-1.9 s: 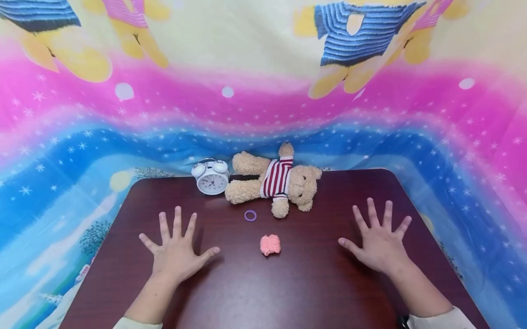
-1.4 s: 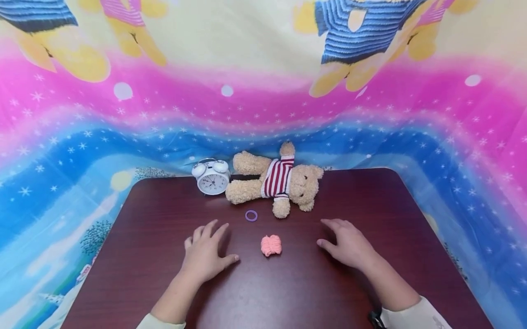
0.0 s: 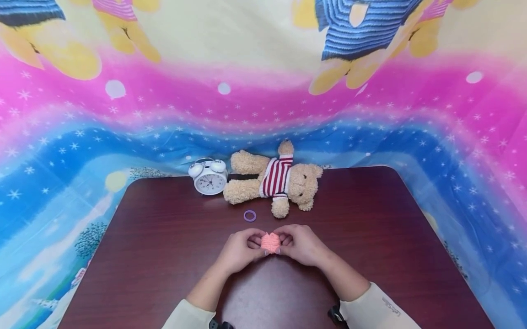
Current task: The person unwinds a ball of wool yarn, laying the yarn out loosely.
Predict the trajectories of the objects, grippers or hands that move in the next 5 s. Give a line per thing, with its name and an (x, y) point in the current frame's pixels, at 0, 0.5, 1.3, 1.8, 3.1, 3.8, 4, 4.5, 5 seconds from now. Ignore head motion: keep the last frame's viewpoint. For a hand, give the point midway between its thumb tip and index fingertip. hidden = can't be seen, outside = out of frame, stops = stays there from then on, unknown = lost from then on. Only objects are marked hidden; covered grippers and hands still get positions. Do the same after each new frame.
peach-pink ball of yarn: (271, 242) (273, 233) (271, 223) (269, 218) (254, 220) (250, 230) (248, 233) (244, 235) (236, 235)
left hand: (263, 243) (265, 233) (262, 224) (259, 219) (244, 222) (240, 229) (237, 230) (236, 227) (225, 229)
right hand: (271, 241) (274, 231) (270, 233) (267, 239) (307, 210) (329, 195) (337, 193) (349, 194) (363, 197)

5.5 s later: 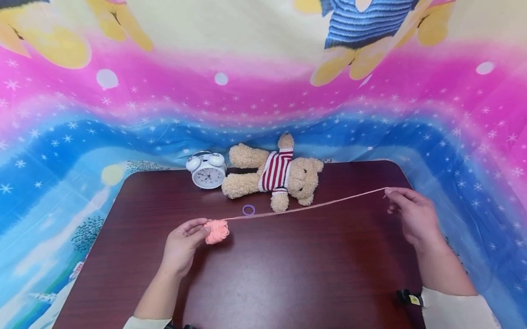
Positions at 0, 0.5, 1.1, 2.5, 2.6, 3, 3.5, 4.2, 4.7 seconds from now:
peach-pink ball of yarn: (217, 231) (190, 228) (164, 227) (143, 240) (144, 239) (149, 237) (153, 236) (164, 232) (178, 227)
left hand: (205, 225) (179, 222) (151, 222) (130, 229) (130, 228) (134, 227) (138, 226) (149, 222) (162, 219)
right hand: (380, 192) (393, 194) (401, 197) (415, 203) (411, 206) (397, 215) (396, 217) (376, 208) (344, 208)

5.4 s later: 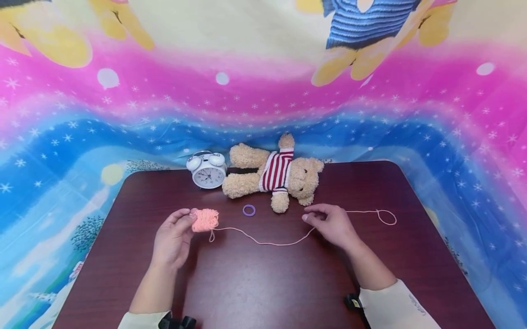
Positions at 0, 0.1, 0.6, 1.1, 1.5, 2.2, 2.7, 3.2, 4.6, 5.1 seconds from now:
peach-pink ball of yarn: (205, 220) (210, 219) (233, 219) (248, 223) (248, 222) (249, 219) (248, 219) (236, 219) (217, 222) (213, 225)
left hand: (189, 212) (193, 212) (216, 212) (233, 215) (240, 218) (238, 216) (237, 215) (226, 216) (205, 219) (201, 222)
right hand: (301, 214) (295, 214) (268, 223) (252, 230) (252, 230) (250, 232) (247, 231) (258, 229) (289, 221) (301, 214)

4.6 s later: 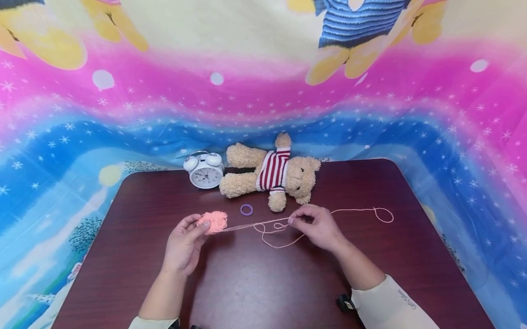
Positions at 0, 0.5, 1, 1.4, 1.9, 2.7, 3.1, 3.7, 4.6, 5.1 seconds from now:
peach-pink ball of yarn: (213, 222) (209, 225) (203, 229) (195, 224) (189, 221) (184, 228) (178, 228) (164, 229) (145, 233) (140, 234)
left hand: (201, 219) (198, 222) (191, 223) (182, 222) (176, 219) (176, 221) (173, 222) (157, 222) (133, 226) (126, 228)
right hand: (285, 220) (297, 213) (313, 204) (324, 204) (330, 206) (336, 208) (346, 207) (371, 207) (407, 207) (426, 208)

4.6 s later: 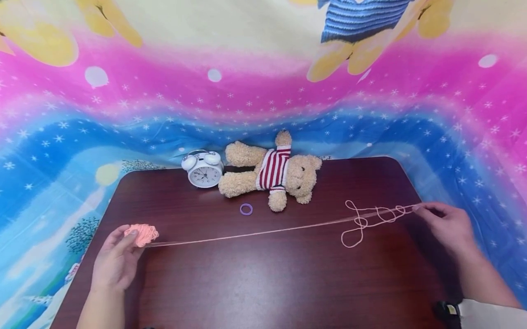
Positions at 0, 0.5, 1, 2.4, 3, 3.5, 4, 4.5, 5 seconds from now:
peach-pink ball of yarn: (142, 235) (137, 236) (133, 236) (150, 230) (155, 228) (167, 226) (176, 226) (187, 222) (208, 222)
right hand: (411, 208) (430, 208) (432, 209) (378, 204) (348, 203) (325, 206) (297, 211) (271, 216) (243, 222)

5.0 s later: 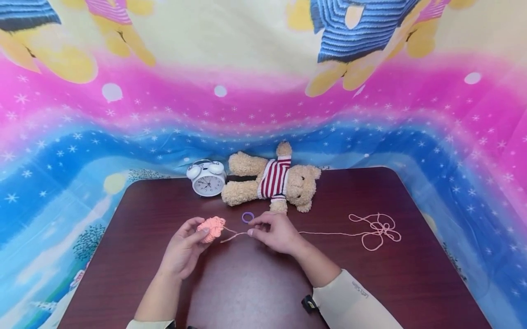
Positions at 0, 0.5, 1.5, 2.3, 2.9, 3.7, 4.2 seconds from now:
peach-pink ball of yarn: (212, 228) (229, 230) (214, 228) (213, 237) (204, 233) (191, 232) (176, 233)
left hand: (204, 225) (220, 227) (205, 224) (205, 229) (195, 226) (182, 226) (167, 227)
right hand: (246, 228) (238, 232) (259, 231) (278, 212) (298, 207) (330, 207) (355, 210)

